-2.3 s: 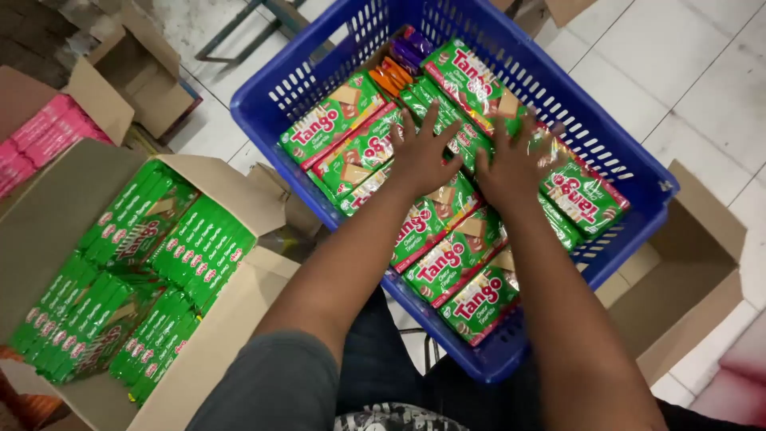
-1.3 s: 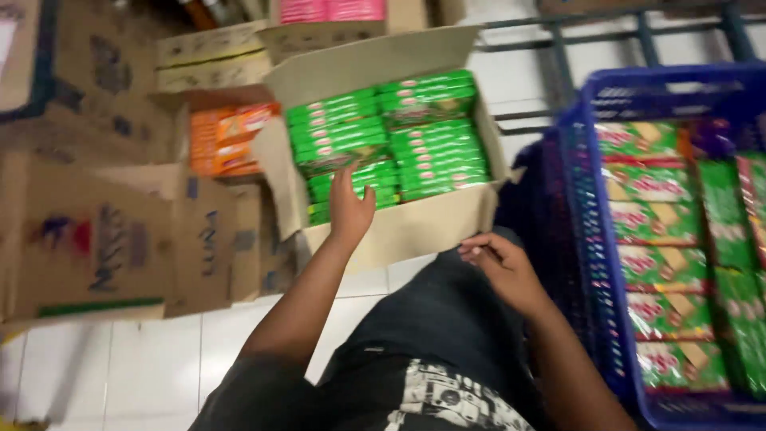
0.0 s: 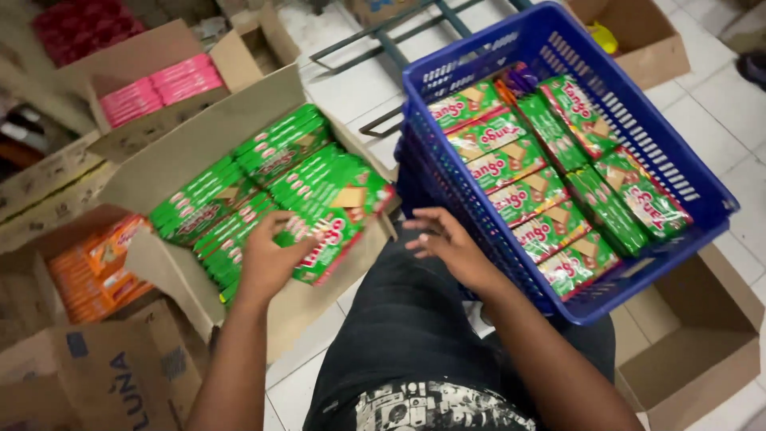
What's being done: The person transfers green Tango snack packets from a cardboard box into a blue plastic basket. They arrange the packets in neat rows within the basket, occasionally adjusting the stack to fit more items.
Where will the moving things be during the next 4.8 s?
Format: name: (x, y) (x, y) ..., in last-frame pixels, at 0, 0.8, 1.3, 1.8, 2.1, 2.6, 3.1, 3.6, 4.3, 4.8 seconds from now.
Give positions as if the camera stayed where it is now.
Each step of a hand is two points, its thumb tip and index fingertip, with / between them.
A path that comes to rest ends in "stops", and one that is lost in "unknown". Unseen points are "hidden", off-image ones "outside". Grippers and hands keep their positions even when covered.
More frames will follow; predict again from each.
bunch of green Tango packets: (336, 220) (520, 186) (541, 47) (524, 50) (527, 34) (538, 34) (548, 33) (537, 39) (542, 34) (538, 45)
left hand: (316, 241)/(295, 212) (518, 190)/(503, 197) (527, 65)/(531, 38) (535, 42)/(538, 17) (540, 66)/(567, 40) (547, 50)/outside (548, 59)/outside (544, 61)/(537, 4) (541, 63)/(531, 22) (508, 55)/(518, 36)
right hand: (421, 237)/(413, 214) (563, 213)/(551, 191) (594, 137)/(586, 130) (571, 152)/(562, 149) (567, 156)/(556, 155) (566, 158)/(555, 154) (565, 160)/(554, 155) (565, 160)/(554, 156) (559, 126)/(555, 118) (536, 59)/(559, 55)

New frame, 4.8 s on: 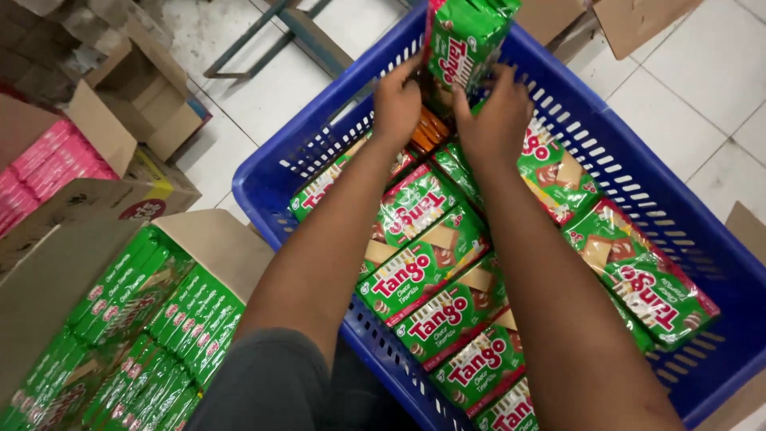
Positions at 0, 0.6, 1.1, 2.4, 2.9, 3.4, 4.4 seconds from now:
bunch of green Tango packets: (464, 46) (466, 54) (458, 61) stops
bunch of green Tango packets: (46, 383) (46, 383) (46, 383) (76, 368) outside outside (428, 90)
left hand: (417, 81)/(426, 47) (425, 90)/(444, 49) (415, 163)/(425, 146) (98, 406)/(29, 395) outside outside (409, 119)/(396, 70)
right hand: (457, 88)/(492, 72) (463, 97)/(481, 89) (488, 230)/(488, 216) outside outside outside/(346, 419) (411, 124)/(453, 79)

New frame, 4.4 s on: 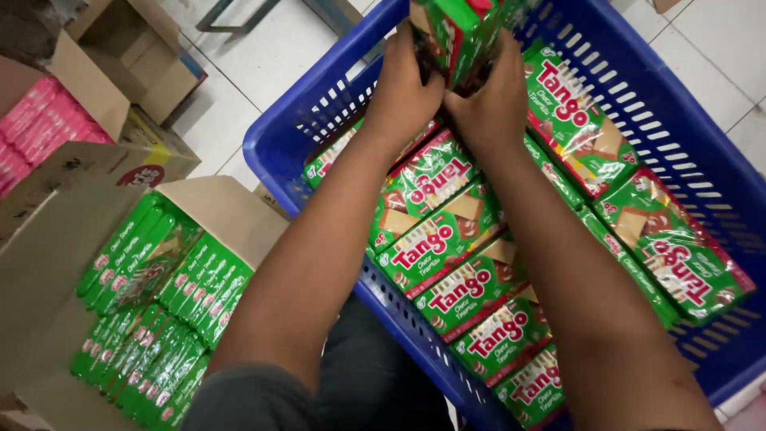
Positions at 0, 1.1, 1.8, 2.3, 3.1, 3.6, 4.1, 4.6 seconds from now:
bunch of green Tango packets: (512, 14) hidden (530, 5) (518, 4) outside outside outside outside
left hand: (436, 71)/(424, 12) (465, 87)/(414, 17) (474, 100)/(426, 35) (467, 101)/(426, 44) (472, 106)/(424, 36) (472, 101)/(418, 20) (468, 96)/(412, 29) (464, 102)/(416, 43)

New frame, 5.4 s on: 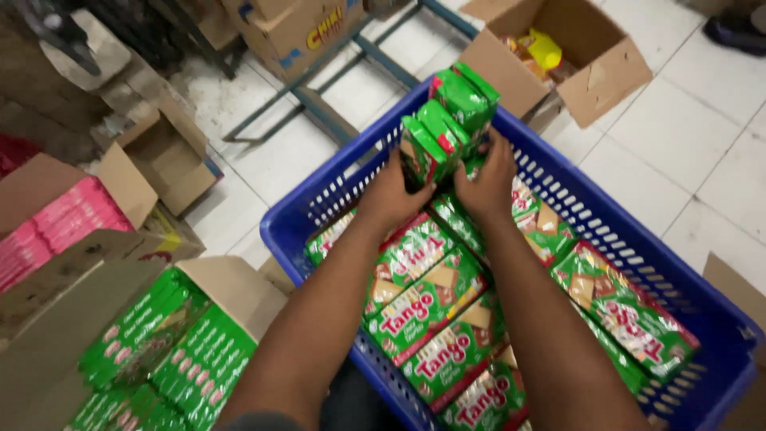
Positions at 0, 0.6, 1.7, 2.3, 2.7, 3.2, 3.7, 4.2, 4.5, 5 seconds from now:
bunch of green Tango packets: (141, 329) (141, 329) (141, 329) (141, 329) (141, 329) (141, 329) (141, 329) (144, 328) (164, 328) outside
left hand: (440, 189)/(402, 150) (434, 182)/(400, 155) (439, 189)/(393, 150) (428, 196)/(397, 156) (426, 200)/(404, 169) (417, 244)/(403, 219) outside (154, 370)/(106, 348) (164, 368)/(114, 357) outside
right hand: (460, 167)/(486, 129) (451, 166)/(489, 123) (472, 175)/(480, 157) (474, 212)/(474, 196) (423, 175)/(447, 125) (450, 250)/(458, 216) outside outside outside outside

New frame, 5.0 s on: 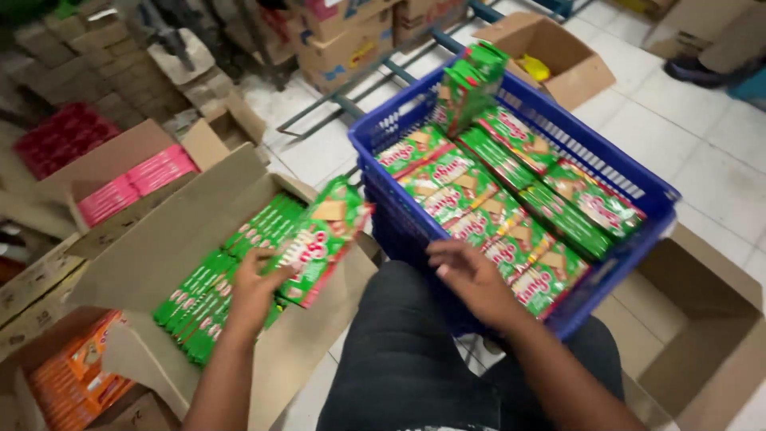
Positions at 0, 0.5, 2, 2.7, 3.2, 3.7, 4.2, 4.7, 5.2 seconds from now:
bunch of green Tango packets: (318, 242) (539, 265) (518, 274) (512, 270) (507, 259) (512, 263) stops
left hand: (295, 267)/(274, 251) (505, 245)/(487, 221) (506, 234)/(490, 217) (499, 243)/(498, 226) (476, 230)/(474, 217) (270, 286)/(260, 280) (284, 302)/(259, 292) (304, 312)/(297, 277) (314, 301)/(306, 278)
right hand: (441, 269)/(434, 249) (596, 280)/(616, 250) (539, 266)/(542, 273) (521, 268)/(524, 254) (533, 273)/(534, 251) (383, 278)/(372, 280) (315, 288)/(304, 287) (324, 292)/(316, 287) (321, 290)/(309, 288)

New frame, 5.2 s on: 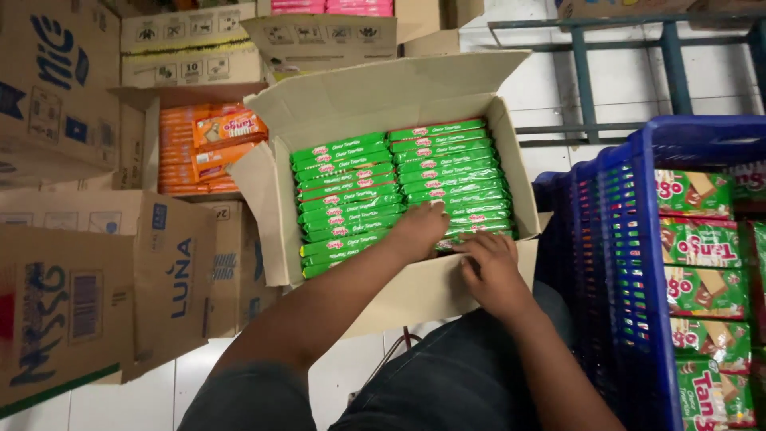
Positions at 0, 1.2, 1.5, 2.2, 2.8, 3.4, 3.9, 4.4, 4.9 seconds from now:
bunch of green Tango packets: (475, 227) (647, 352) outside (752, 412) (748, 407) (757, 409) stops
left hand: (432, 250)/(441, 224) (586, 287)/(599, 266) outside (764, 391)/(758, 352) (742, 412)/(749, 350) outside (759, 396)/outside (401, 238)/(400, 211) (365, 270)/(378, 233)
right hand: (465, 263)/(454, 251) outside/(744, 406) outside outside outside outside outside (628, 384)/(617, 376) (521, 325)/(504, 318)

